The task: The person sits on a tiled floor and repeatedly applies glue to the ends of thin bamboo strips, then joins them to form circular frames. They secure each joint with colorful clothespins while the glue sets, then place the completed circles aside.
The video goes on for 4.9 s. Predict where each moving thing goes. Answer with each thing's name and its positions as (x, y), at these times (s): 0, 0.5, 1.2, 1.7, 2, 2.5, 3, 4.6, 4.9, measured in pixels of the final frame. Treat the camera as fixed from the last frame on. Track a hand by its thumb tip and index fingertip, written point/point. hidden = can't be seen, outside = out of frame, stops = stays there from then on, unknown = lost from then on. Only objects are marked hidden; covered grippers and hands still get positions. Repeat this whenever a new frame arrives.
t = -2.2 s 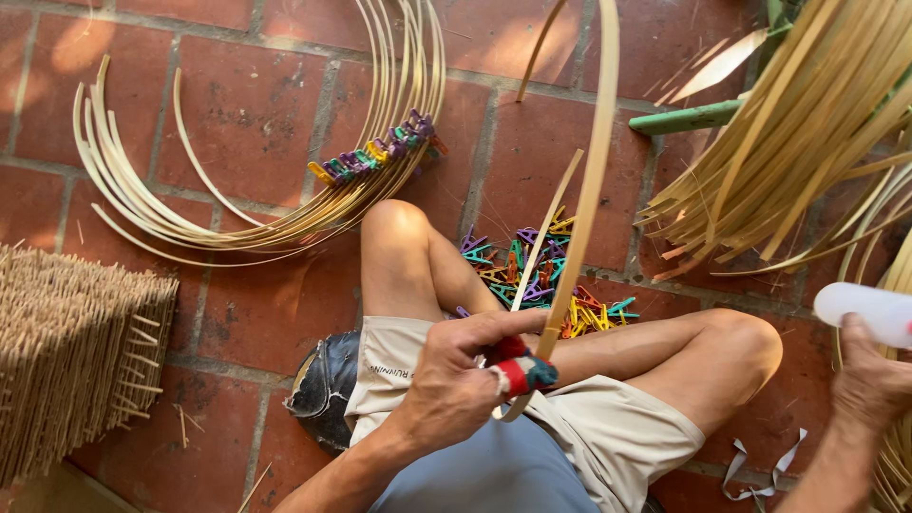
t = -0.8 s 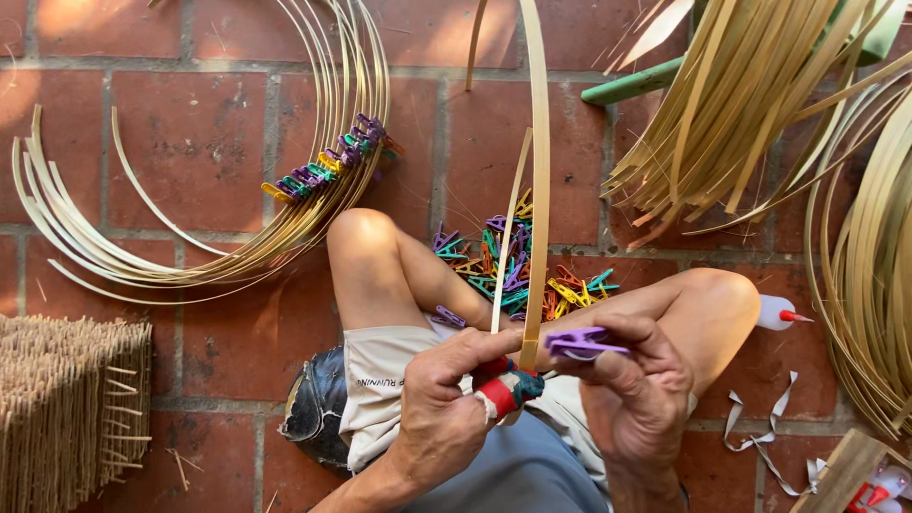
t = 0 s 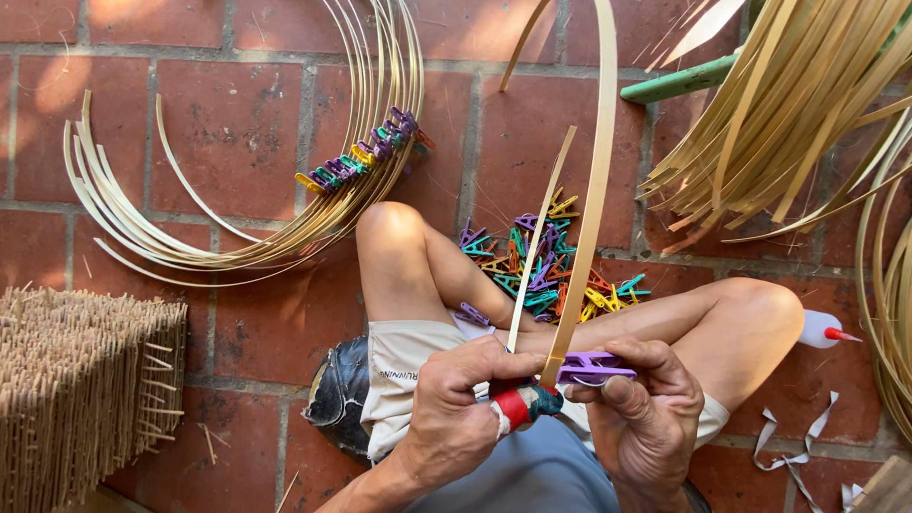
purple clothespin: (593, 370) (563, 371) (570, 353) (593, 389) (588, 403) (71, 154) (193, 91) hidden hidden
yellow clothespin: hidden hidden (603, 198) (468, 354) (460, 368) outside (152, 89) (295, 200) (295, 200)
wide tan bamboo strip: (606, 121) (572, 136) (571, 87) (637, 62) (625, 80) (340, 44) (184, 24) hidden hidden
thin pale bamboo strip: (520, 302) (517, 314) (505, 288) (473, 306) (462, 309) (315, 326) outside hidden hidden
thin pale bamboo strip: hidden hidden hidden hidden hidden hidden hidden (479, 257) (517, 240)
left hand: (540, 398)/(546, 365) (513, 401)/(517, 378) (514, 387)/(521, 359) (521, 406)/(536, 385) (515, 408)/(517, 380) outside (172, 96)/(173, 102) (147, 14)/outside (436, 171)/(451, 123)
right hand: (623, 385)/(620, 349) (667, 316)/(654, 278) (610, 174)/(620, 173) (462, 367)/(430, 299) (496, 391)/(439, 270) (678, 240)/(680, 225) (655, 286)/(659, 273) (761, 206)/(775, 199) (806, 177)/(811, 171)

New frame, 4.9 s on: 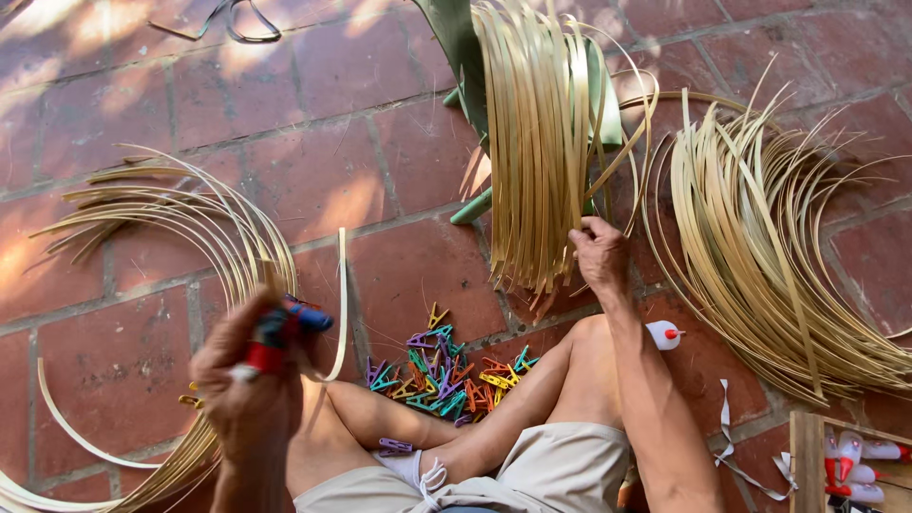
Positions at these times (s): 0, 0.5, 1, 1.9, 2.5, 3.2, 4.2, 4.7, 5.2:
white glue bottle with red nozzle: (661, 335) (661, 335) (661, 335) (661, 335) (661, 335) (665, 303) (498, 351) (489, 348) (668, 276)
thin pale bamboo strip: (341, 349) (324, 331) (283, 344) (341, 392) (405, 450) (396, 381) (340, 390) (342, 388) (365, 379)
wide tan bamboo strip: (577, 143) (416, 146) (282, 189) (332, 257) (324, 264) (354, 256) (369, 224) (370, 225) (367, 235)
left hand: (261, 325)/(260, 292) (365, 385)/(364, 347) (319, 394)/(312, 366) (411, 469)/(385, 416) (405, 481)/(388, 431) (443, 455)/(426, 410) (445, 427)/(430, 376) (445, 425)/(429, 375) (429, 422)/(418, 376)
right hand: (571, 230)/(573, 225) (434, 272)/(428, 251) (309, 328)/(306, 313) (401, 437)/(377, 405) (673, 369)/(681, 363) (647, 310)/(684, 282) (528, 371)/(495, 327) (515, 361)/(486, 318) (662, 289)/(680, 266)

